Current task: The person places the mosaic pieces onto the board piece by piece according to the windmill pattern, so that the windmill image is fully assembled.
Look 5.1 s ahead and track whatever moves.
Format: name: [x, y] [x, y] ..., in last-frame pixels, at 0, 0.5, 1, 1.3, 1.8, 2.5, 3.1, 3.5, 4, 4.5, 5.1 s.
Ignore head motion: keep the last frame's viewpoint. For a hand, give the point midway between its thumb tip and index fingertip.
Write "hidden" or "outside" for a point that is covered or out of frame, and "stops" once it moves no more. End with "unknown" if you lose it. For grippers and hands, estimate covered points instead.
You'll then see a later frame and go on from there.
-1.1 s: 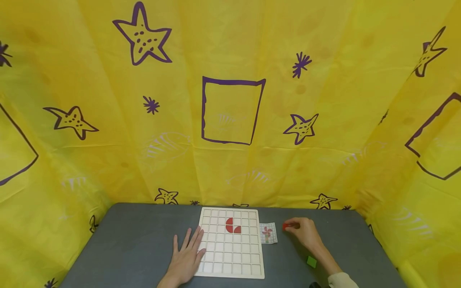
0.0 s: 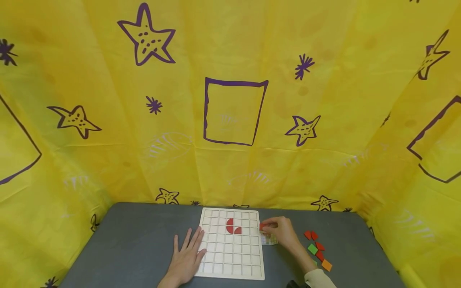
red quarter-circle mosaic piece: [262, 227] [252, 229] [247, 230] stops
right hand: [260, 229] [251, 231] [245, 231] [244, 232] [245, 232] [259, 227] [275, 225] [289, 227] [302, 231] [306, 235] [303, 236]

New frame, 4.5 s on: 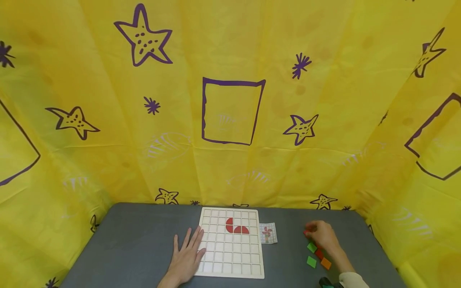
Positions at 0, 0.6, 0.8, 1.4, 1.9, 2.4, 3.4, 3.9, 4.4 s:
red quarter-circle mosaic piece: [307, 232] [305, 231] [304, 231] [303, 231] [303, 231] [301, 231] [287, 223] [278, 223] [268, 224]
right hand: [305, 234] [302, 235] [302, 235] [300, 233] [299, 233] [297, 235] [284, 224] [274, 224] [264, 225]

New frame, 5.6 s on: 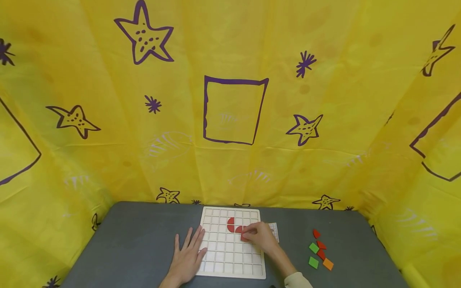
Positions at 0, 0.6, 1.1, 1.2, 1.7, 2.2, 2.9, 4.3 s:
right hand: [240, 237] [235, 238] [234, 238] [234, 237] [248, 230] [269, 226] [287, 229] [313, 237]

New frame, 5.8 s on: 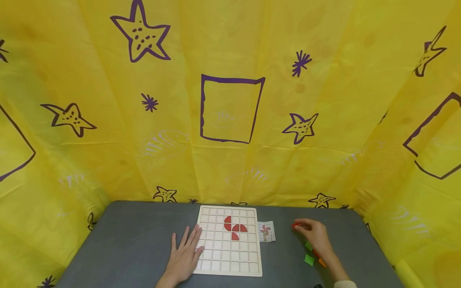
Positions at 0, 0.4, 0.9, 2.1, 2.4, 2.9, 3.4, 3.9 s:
red quarter-circle mosaic piece: [295, 226] [290, 229] [284, 231] [257, 236] [249, 241] [239, 245] [234, 244] [234, 245]
right hand: [294, 226] [288, 229] [282, 231] [255, 236] [248, 241] [239, 244] [233, 245] [233, 245]

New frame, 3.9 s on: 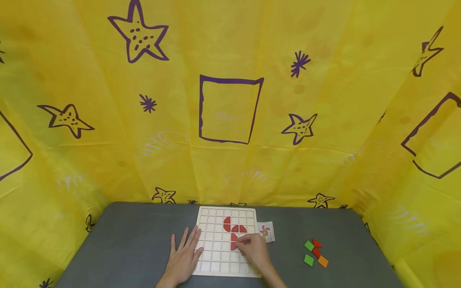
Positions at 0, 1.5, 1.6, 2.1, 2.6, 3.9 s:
right hand: [233, 246] [276, 234] [279, 233] [295, 236] [311, 244] [314, 249]

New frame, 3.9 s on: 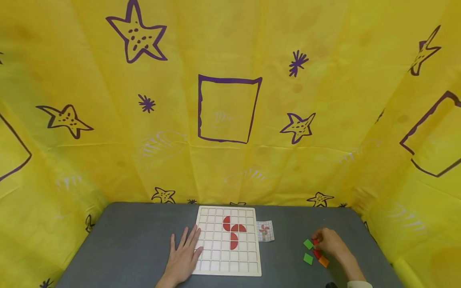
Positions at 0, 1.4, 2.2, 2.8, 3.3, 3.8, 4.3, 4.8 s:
red quarter-circle mosaic piece: [316, 242] [302, 234] [282, 229] [265, 230] [253, 230] [239, 232] [228, 234] [225, 236]
right hand: [313, 248] [301, 232] [284, 227] [265, 229] [254, 230] [239, 232] [227, 233] [224, 235]

